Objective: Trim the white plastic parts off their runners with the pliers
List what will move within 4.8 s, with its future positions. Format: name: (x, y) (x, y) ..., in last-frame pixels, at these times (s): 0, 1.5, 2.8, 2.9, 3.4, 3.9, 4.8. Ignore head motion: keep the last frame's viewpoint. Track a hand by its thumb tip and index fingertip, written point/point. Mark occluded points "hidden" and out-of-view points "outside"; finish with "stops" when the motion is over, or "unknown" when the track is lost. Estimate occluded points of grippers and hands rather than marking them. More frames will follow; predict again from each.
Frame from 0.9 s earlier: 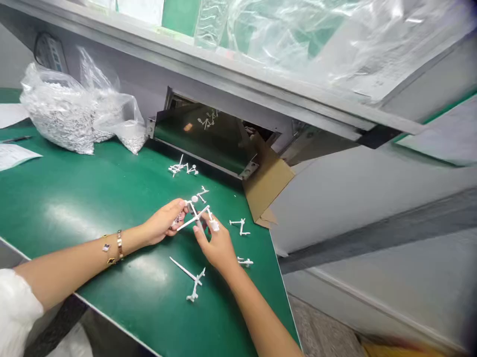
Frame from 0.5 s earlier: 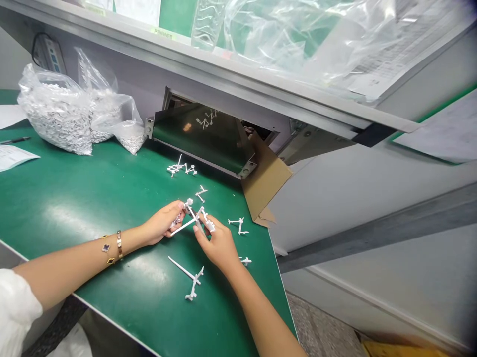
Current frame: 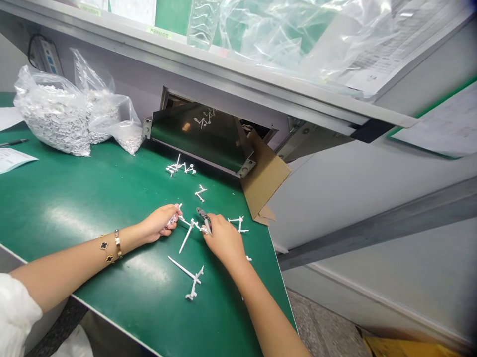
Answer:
cutting pliers: (205, 219) (214, 212) (196, 228) (196, 232) (198, 222) (186, 224) (193, 222)
white plastic runner: (190, 227) (182, 189) (179, 203) (184, 199) (184, 199) (182, 195) (189, 196)
handful of small white plastic parts: (171, 222) (171, 217) hidden hidden (162, 202) hidden hidden
left hand: (180, 205)/(179, 214) (184, 202)/(183, 205) (184, 212)/(183, 214) (182, 211)/(180, 214) (168, 189)/(166, 196) (180, 193)/(178, 194) (185, 207)/(181, 206)
right hand: (207, 227)/(208, 219) (209, 218)/(208, 212) (201, 238)/(192, 234) (201, 241)/(195, 240) (195, 230)/(193, 225) (187, 235)/(188, 224) (193, 231)/(192, 221)

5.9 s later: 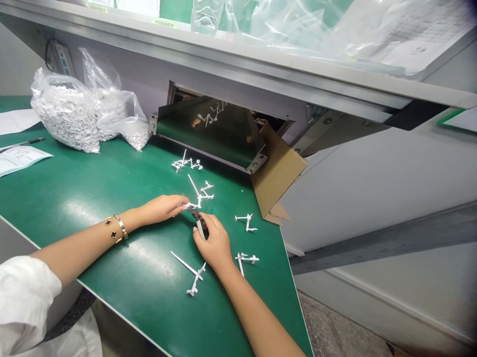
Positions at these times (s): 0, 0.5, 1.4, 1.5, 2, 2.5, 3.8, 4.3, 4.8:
white plastic runner: (196, 196) (197, 198) (194, 204) (194, 205) (208, 203) stops
handful of small white plastic parts: hidden hidden hidden hidden hidden (183, 215) (173, 204) stops
left hand: (186, 207)/(189, 206) (185, 210)/(189, 208) (182, 216)/(184, 215) (182, 217)/(183, 215) (182, 216)/(181, 216) (183, 218)/(185, 215) (177, 196)/(181, 193) stops
right hand: (199, 228)/(196, 215) (199, 229)/(196, 216) (201, 234)/(193, 222) (201, 235)/(194, 224) (196, 227)/(200, 215) (197, 220)/(197, 209) (181, 202)/(174, 197) (185, 199)/(186, 199) (202, 188)/(205, 193)

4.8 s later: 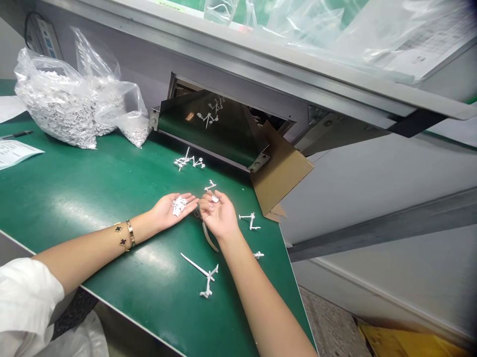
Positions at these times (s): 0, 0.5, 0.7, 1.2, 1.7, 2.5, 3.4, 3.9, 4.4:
left hand: (180, 196)/(189, 193) (179, 193)/(189, 191) (179, 192)/(189, 189) (183, 196)/(186, 193) (185, 195)/(191, 197) (182, 193)/(190, 188) (183, 195)/(191, 189) (184, 196)/(191, 191) (191, 199)/(193, 193)
right hand: (211, 189)/(215, 194) (178, 215)/(180, 210) (185, 207)/(181, 205) (202, 199)/(202, 197) (182, 206)/(178, 205) (211, 190)/(212, 197) (191, 199)/(188, 200) (194, 199)/(193, 201) (195, 197)/(197, 199)

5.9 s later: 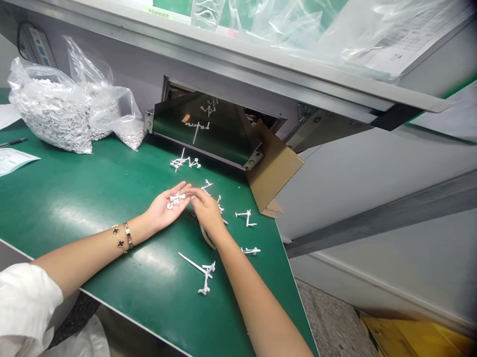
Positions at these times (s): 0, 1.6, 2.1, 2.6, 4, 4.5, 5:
handful of small white plastic parts: (175, 200) (161, 177) (162, 182) (163, 187) hidden (168, 192) (173, 196)
left hand: (178, 193)/(183, 182) (161, 164)/(162, 173) unknown
right hand: (194, 199)/(186, 194) (65, 108)/(64, 102) (57, 89)/(44, 76) (180, 199)/(170, 197) (190, 197)/(189, 200) (187, 188)/(189, 189) (182, 194)/(179, 192)

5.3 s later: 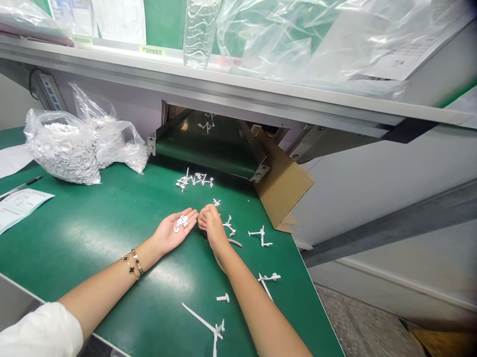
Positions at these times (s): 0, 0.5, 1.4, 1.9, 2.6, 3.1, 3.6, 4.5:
right hand: (202, 211)/(203, 212) (189, 222)/(185, 221) (186, 219)/(187, 222) (189, 215)/(189, 215) (190, 217)/(183, 214) (186, 220)/(182, 219) (200, 207)/(202, 214) (201, 210)/(202, 213)

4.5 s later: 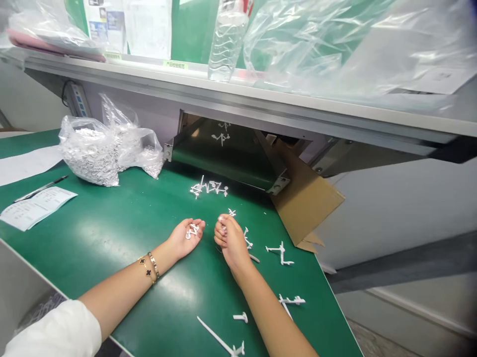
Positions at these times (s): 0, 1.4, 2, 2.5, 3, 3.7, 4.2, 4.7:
white plastic runner: (224, 343) (224, 343) (224, 343) (224, 343) (224, 343) (224, 343) (273, 355) (288, 296)
white plastic runner: (290, 302) (290, 302) (290, 302) (290, 302) (290, 302) (290, 302) (290, 302) (285, 284)
white plastic runner: (232, 213) (232, 213) (232, 213) (232, 213) (232, 213) (232, 213) (232, 213) (245, 221)
handful of small white plastic parts: (192, 231) (158, 199) (137, 156) (126, 116) hidden hidden hidden hidden
small white T-shaped plastic part: (241, 317) (241, 317) (241, 317) (241, 317) (241, 317) (241, 317) (242, 312) (254, 303)
left hand: (194, 221)/(196, 220) (158, 195)/(159, 191) (149, 196)/(156, 187) (159, 197)/(161, 191) (154, 194)/(157, 191) (196, 217)/(199, 216) (225, 247)/(224, 223) (250, 249)/(253, 225)
right hand: (218, 220)/(219, 223) (156, 201)/(151, 197) (134, 165)/(133, 168) (119, 113)/(123, 110) (122, 203)/(104, 202) outside/(278, 336) outside/(266, 346) (280, 325)/(293, 289)

